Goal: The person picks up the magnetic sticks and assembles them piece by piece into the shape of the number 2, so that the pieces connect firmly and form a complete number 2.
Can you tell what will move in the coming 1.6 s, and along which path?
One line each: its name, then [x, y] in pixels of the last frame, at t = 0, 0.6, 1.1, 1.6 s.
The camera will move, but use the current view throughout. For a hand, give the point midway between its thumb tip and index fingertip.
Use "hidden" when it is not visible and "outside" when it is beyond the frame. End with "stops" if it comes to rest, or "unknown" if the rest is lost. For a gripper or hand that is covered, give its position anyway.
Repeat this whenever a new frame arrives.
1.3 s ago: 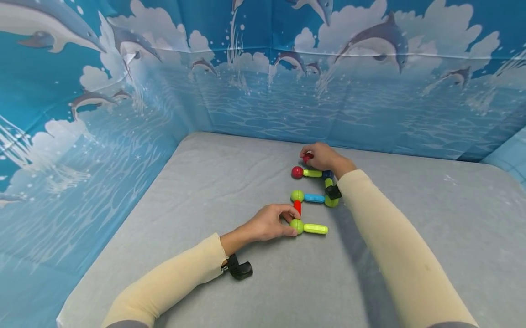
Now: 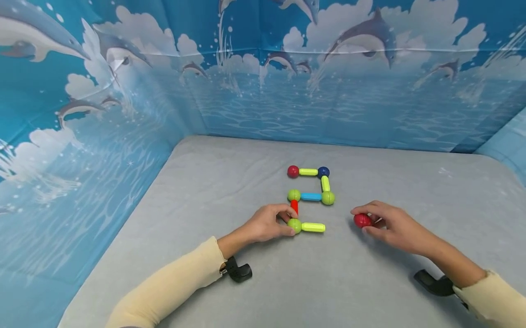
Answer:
red magnetic ball: [362, 220] [346, 224] [338, 228] [330, 231]
right hand: [365, 222] [350, 226] [344, 230] [336, 234]

